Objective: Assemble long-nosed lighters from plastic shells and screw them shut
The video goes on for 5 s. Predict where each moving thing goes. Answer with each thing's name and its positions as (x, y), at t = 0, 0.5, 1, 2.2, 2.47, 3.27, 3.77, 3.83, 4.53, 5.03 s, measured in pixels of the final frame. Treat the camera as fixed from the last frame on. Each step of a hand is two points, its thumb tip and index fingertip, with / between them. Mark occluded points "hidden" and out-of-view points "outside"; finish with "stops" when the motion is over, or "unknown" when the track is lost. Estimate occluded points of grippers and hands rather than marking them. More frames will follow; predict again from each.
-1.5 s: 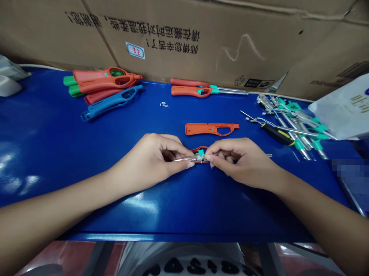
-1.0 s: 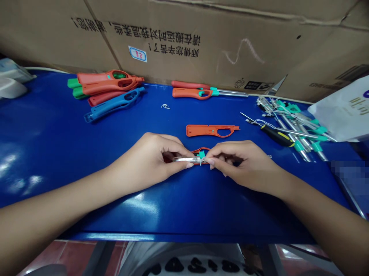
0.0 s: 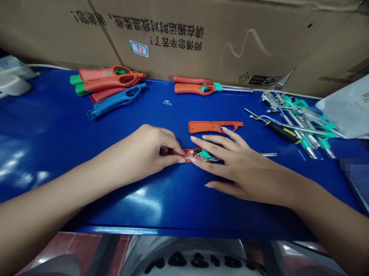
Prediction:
orange long-nosed lighter body: (201, 156) (202, 154) (204, 153) (205, 153) (206, 153) (208, 155) (204, 158) (203, 159) (199, 156) (198, 157)
orange shell cover half: (214, 126) (214, 126) (214, 126) (214, 126) (214, 126) (228, 127) (200, 150) (199, 151) (195, 153) (195, 155)
left hand: (184, 158)/(186, 160) (194, 158)/(196, 159) (197, 160)/(200, 162) (197, 163)/(200, 162) (198, 163)/(201, 162) (195, 154)/(205, 138) (186, 158)/(190, 151) (186, 158)/(188, 152) unknown
right hand: (210, 181)/(192, 164) (216, 160)/(216, 160) (216, 155)/(213, 157) (218, 155)/(216, 157) (221, 156)/(219, 162) (237, 122)/(235, 126) (209, 160)/(203, 143) (209, 161)/(202, 145) (203, 160)/(199, 148) (202, 162)/(197, 149)

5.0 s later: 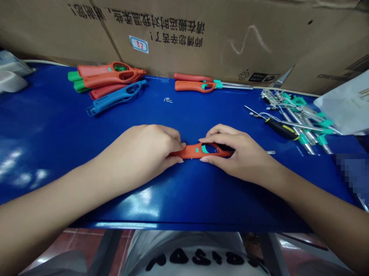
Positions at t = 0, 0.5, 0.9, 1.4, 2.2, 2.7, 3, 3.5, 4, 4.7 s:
orange long-nosed lighter body: (199, 153) (200, 147) (204, 139) (210, 128) (208, 145) (206, 149) (204, 145) (200, 128) (202, 139) (205, 136)
orange shell cover half: (196, 151) (198, 148) (202, 141) (206, 131) (202, 146) (200, 151) (199, 146) (194, 128) (196, 140) (199, 136)
left hand: (181, 158)/(180, 155) (188, 152)/(185, 148) (192, 145)/(192, 141) (192, 136)/(192, 128) (205, 152)/(207, 147) (196, 161)/(205, 153) (195, 155)/(199, 147) (191, 136)/(193, 132) (197, 148)/(188, 151) (193, 142)/(196, 129)
right hand: (203, 158)/(198, 145) (211, 153)/(203, 144) (218, 146)/(214, 139) (229, 135)/(226, 133) (215, 154)/(207, 140) (220, 159)/(212, 155) (225, 151)/(220, 151) (240, 130)/(240, 126) (235, 142)/(225, 141) (232, 137)/(231, 137)

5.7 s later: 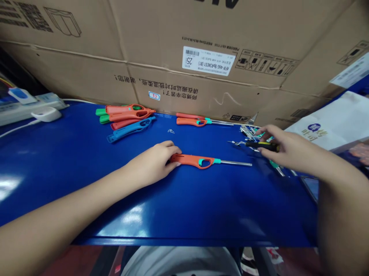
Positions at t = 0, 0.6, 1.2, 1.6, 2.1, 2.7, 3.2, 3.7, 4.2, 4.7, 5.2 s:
orange long-nosed lighter body: (199, 161) (205, 163) (200, 158) (207, 168) (213, 169) stops
orange shell cover half: (193, 160) (198, 164) (195, 159) (201, 169) (208, 170) stops
black and yellow screwdriver: (261, 146) (233, 113) (188, 122) (212, 120) (234, 132) (243, 131) (238, 134) (232, 138) (232, 138) (231, 137) (243, 137)
small silver screw: hidden hidden hidden (182, 137) (189, 144) (193, 143) (192, 151) (192, 158) (191, 153) (189, 154) (194, 155)
left hand: (178, 162)/(181, 158) (185, 168)/(187, 162) (188, 166)/(187, 162) (189, 177)/(190, 172) (181, 155)/(180, 149) (172, 133)/(173, 135) (195, 149)/(196, 153) (199, 163)/(200, 161) (196, 150)/(198, 159) (194, 148)/(196, 157) (198, 152)/(199, 162)
right hand: (259, 149)/(255, 137) (223, 116)/(229, 115) (185, 126)/(186, 123) (207, 121)/(210, 121) (235, 126)/(234, 130) (241, 125)/(240, 129) (234, 129)/(233, 132) (234, 131)/(232, 134) (236, 133)/(233, 134) (236, 133)/(233, 133) (243, 136)/(237, 134)

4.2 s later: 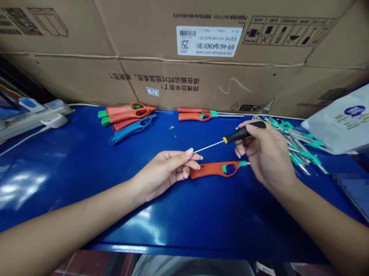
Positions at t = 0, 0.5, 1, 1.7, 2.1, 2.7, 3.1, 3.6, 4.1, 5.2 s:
orange long-nosed lighter body: (220, 169) (220, 169) (220, 169) (219, 169) (219, 174) (217, 175) (218, 174) (213, 177) (219, 174) (218, 176)
orange shell cover half: (214, 169) (214, 169) (214, 169) (213, 170) (215, 175) (213, 177) (215, 176) (211, 178) (216, 176) (215, 177)
black and yellow screwdriver: (239, 134) (239, 134) (252, 134) (250, 144) (236, 153) (233, 158) (226, 158) (232, 168) (227, 159) (224, 165)
small silver screw: (192, 153) (190, 154) (193, 157) (198, 179) (199, 184) hidden hidden hidden hidden hidden
left hand: (197, 150)/(200, 159) (195, 148)/(198, 158) (199, 153)/(201, 164) (196, 182)/(207, 165) (207, 191)/(212, 174) (208, 191)/(212, 177) (206, 191)/(210, 174) (205, 190)/(212, 177) (203, 189)/(215, 178) (203, 190)/(214, 180)
right hand: (245, 126)/(242, 128) (245, 127)/(242, 128) (253, 132)/(245, 129) (239, 149)/(265, 124) (222, 164)/(239, 133) (221, 169)/(232, 139) (214, 168)/(218, 137) (218, 172)/(220, 147) (237, 162)/(222, 131) (232, 172)/(217, 140)

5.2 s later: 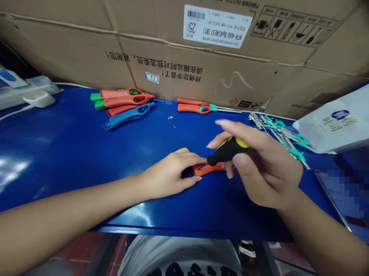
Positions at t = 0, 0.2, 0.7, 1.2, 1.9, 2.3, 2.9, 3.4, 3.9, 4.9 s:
orange long-nosed lighter body: (213, 167) (211, 167) (213, 165) (207, 169) (213, 167) (214, 167) (210, 168) (214, 167) (212, 167) (206, 170)
orange shell cover half: (210, 168) (208, 167) (211, 166) (204, 169) (210, 168) (211, 168) (207, 169) (211, 168) (209, 168) (203, 171)
black and yellow screwdriver: (227, 150) (231, 157) (223, 143) (226, 152) (226, 148) (224, 150) (230, 155) (224, 150) (216, 152) (216, 157)
right hand: (233, 158)/(224, 124) (231, 159)/(222, 129) (227, 151)/(219, 119) (214, 158)/(215, 126) (219, 157)/(217, 125) (221, 160)/(214, 129) (225, 158)/(219, 144) (228, 156)/(211, 132) (218, 158)/(205, 136) (219, 163)/(210, 147)

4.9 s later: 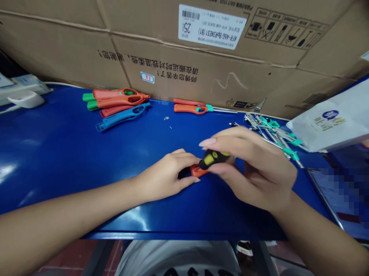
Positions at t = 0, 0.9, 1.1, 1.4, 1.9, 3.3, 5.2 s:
orange long-nosed lighter body: (202, 171) (203, 171) (197, 172) (201, 171) (208, 170) (187, 156) (197, 106)
orange shell cover half: (200, 172) (201, 171) (196, 172) (197, 173) (198, 174) (180, 154) (191, 105)
black and yellow screwdriver: (212, 158) (214, 159) (209, 164) (208, 166) (214, 162) (253, 143) hidden
left hand: (200, 180)/(205, 170) (199, 177)/(205, 170) (200, 175)/(203, 172) (200, 174)/(203, 174) (194, 182)/(200, 177) (182, 164)/(171, 158) (190, 103)/(190, 99)
right hand: (215, 165)/(206, 148) (211, 167)/(199, 144) (210, 170)/(194, 155) (201, 168)/(191, 153) (202, 171)/(199, 144) (256, 150)/(252, 144) (213, 119)/(213, 111)

